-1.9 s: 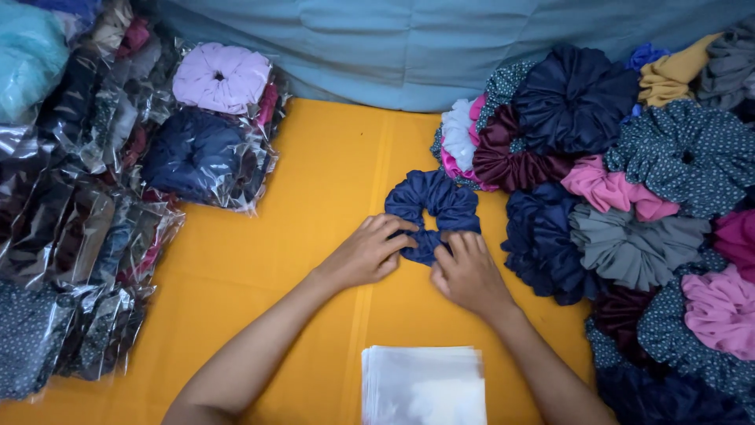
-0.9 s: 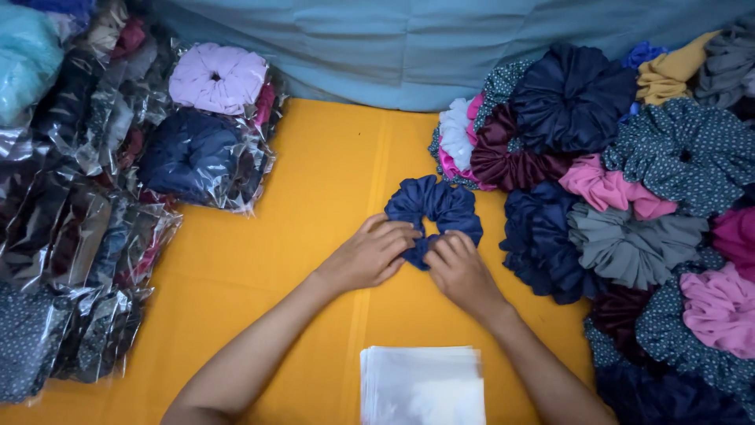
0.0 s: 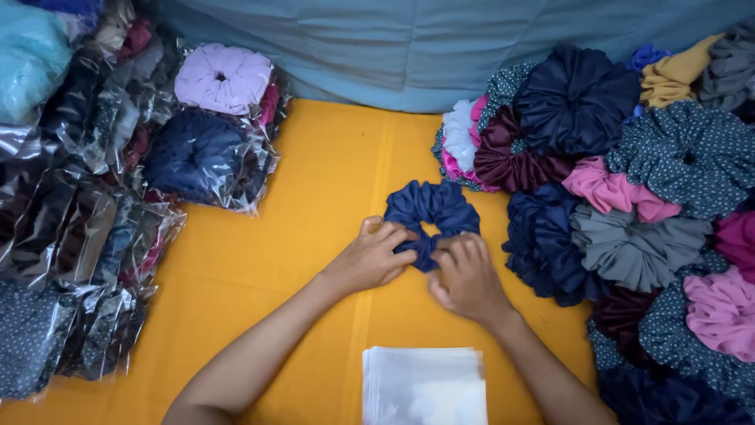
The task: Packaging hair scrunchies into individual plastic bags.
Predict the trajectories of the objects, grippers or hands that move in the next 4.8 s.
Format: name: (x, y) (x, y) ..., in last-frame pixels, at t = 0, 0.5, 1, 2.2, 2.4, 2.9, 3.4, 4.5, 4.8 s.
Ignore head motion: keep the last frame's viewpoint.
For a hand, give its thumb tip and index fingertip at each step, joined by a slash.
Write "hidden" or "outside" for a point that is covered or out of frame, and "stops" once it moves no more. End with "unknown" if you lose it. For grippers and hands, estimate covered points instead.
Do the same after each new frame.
right hand: (436, 271)/(436, 260) (448, 262)/(448, 260) (430, 269)/(434, 265) (433, 264)/(432, 262) (438, 260)/(439, 259) (443, 257)/(445, 258) (433, 261)/(430, 258) (412, 272)/(412, 256) (435, 261)/(431, 258)

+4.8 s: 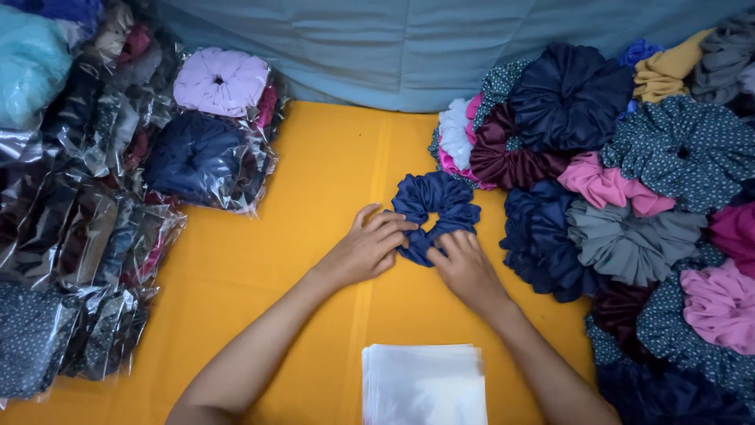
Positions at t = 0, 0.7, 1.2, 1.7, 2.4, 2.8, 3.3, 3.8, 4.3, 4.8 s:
right hand: (434, 259)/(430, 256) (437, 258)/(438, 255) (433, 261)/(433, 257) (425, 263)/(424, 253) (436, 261)/(434, 258) (416, 273)/(419, 254) (426, 274)/(423, 255) (444, 253)/(443, 252) (438, 252)/(426, 241) (441, 253)/(443, 251)

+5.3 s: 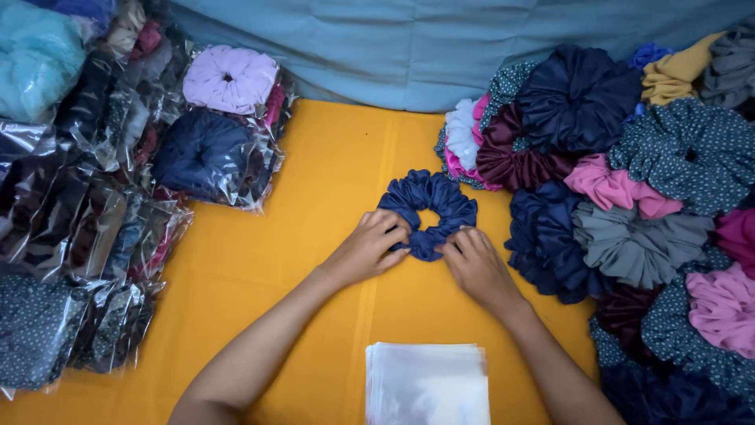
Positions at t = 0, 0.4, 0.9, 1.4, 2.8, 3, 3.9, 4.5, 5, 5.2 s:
navy blue satin scrunchie: (427, 213) (429, 210) (431, 211) (433, 212) (436, 209) (437, 212) (437, 232) stops
clear plastic bag: hidden hidden hidden hidden hidden hidden hidden (422, 384) (422, 358) (415, 347)
left hand: (408, 251)/(404, 244) (398, 260)/(410, 241) (395, 256)/(416, 244) (397, 247)/(405, 243) (401, 239)/(406, 240) (403, 243)/(404, 242) (413, 292)/(411, 290) (398, 353)/(404, 336) (399, 320)/(407, 318) (398, 300)/(407, 310)
right hand: (437, 254)/(446, 254) (418, 269)/(420, 250) (423, 263)/(428, 249) (443, 256)/(437, 254) (433, 252)/(434, 247) (443, 255)/(443, 251) (443, 309)/(441, 303) (448, 348)/(450, 347) (452, 315)/(450, 312) (461, 249)/(454, 243)

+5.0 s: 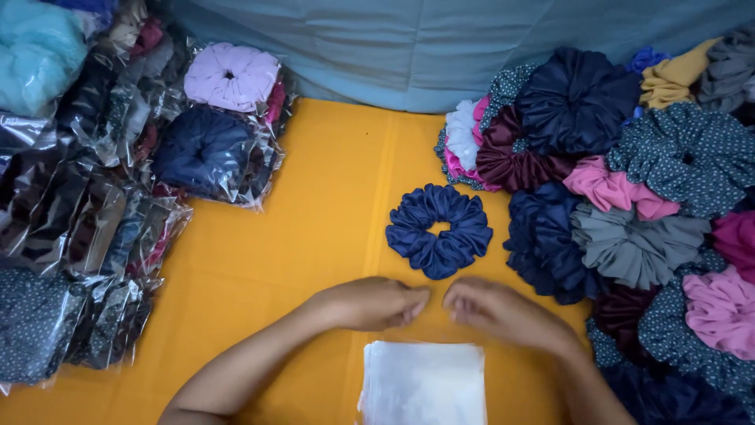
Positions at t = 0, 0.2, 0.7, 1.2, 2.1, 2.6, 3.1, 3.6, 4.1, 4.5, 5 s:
navy blue satin scrunchie: (439, 230) (435, 230) (429, 228) (453, 241) (473, 247) (441, 275) (420, 304) (421, 299) (416, 298) (424, 283) (429, 271)
clear plastic bag: (422, 357) (415, 346) (394, 313) (378, 249) (397, 215) (399, 211) (396, 211) (396, 206) (404, 214) (401, 203) (403, 197)
left hand: (399, 319)/(407, 317) (398, 299)/(407, 309) (378, 266)/(394, 276) (362, 204)/(373, 206) (405, 254)/(402, 246) (404, 246)/(408, 244) (402, 252)/(425, 237) (405, 254)/(424, 232) (408, 253)/(428, 236) (406, 255)/(421, 227) (410, 247)/(433, 230)
right hand: (452, 314)/(450, 311) (461, 248)/(455, 243) (435, 231)/(400, 233) (455, 231)/(435, 222) (479, 241)/(462, 223) (440, 266)/(420, 261) (412, 296)/(396, 290) (422, 288)/(397, 275) (418, 284)/(398, 271) (421, 270)/(412, 254) (432, 252)/(435, 237)

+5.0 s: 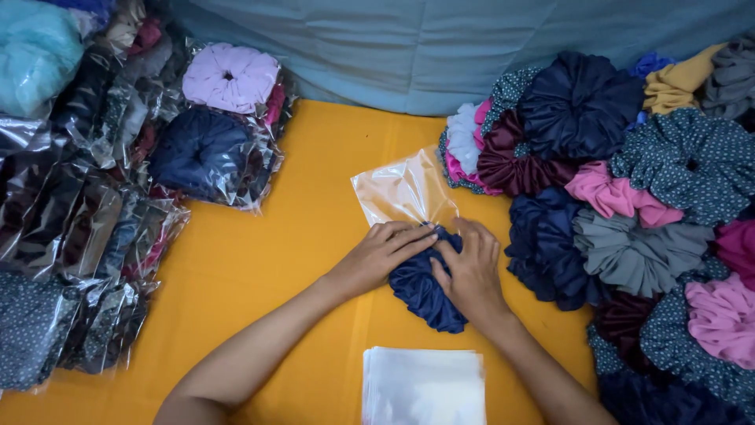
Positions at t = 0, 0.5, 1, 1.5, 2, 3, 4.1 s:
navy blue satin scrunchie: (431, 279) (432, 262) (433, 247) (433, 245) (428, 243) (423, 230) (414, 214)
left hand: (412, 254)/(435, 237) (392, 238)/(413, 227) (402, 244)/(409, 227) (406, 243)/(384, 206) (389, 237)/(381, 205) (401, 239)/(387, 209) (395, 230)/(392, 200)
right hand: (434, 259)/(438, 244) (437, 243)/(452, 198) (441, 227)/(454, 193) (439, 225)/(456, 189) (450, 233)/(454, 198) (446, 228)/(454, 201) (437, 228)/(449, 193)

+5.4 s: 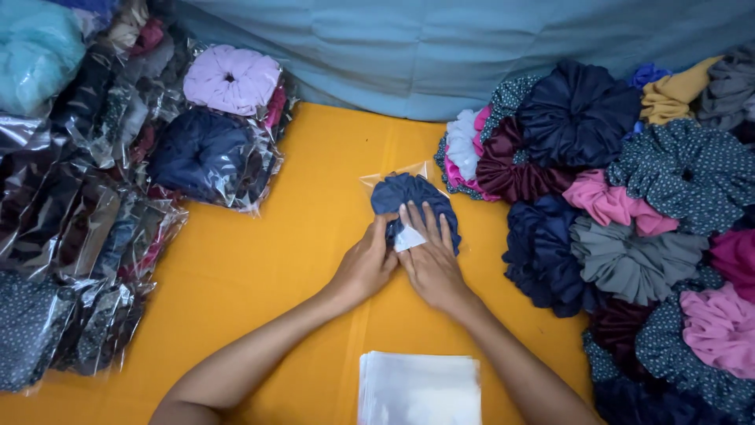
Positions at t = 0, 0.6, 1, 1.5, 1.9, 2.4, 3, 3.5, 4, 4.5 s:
navy blue satin scrunchie: (414, 214) (411, 210) (414, 212) (428, 237) (425, 231) (426, 231) (424, 231) (424, 229) (423, 228) (430, 227)
clear plastic bag: (409, 214) (409, 214) (409, 217) (426, 239) (425, 237) (426, 237) (424, 238) (425, 238) (424, 239) (432, 240)
left hand: (393, 254)/(397, 218) (396, 256)/(399, 224) (413, 273)/(406, 247) (420, 342)/(422, 301) (415, 340)/(421, 298) (418, 341)/(422, 299) (410, 338)/(421, 300) (420, 341)/(422, 300) (436, 295)/(427, 291) (438, 219)/(450, 206)
right hand: (400, 247)/(402, 209) (402, 249)/(396, 221) (408, 257)/(400, 228) (408, 274)/(409, 235) (403, 268)/(399, 237) (406, 265)/(401, 224) (404, 256)/(396, 226) (400, 248)/(393, 212) (399, 253)/(394, 215) (402, 249)/(406, 225)

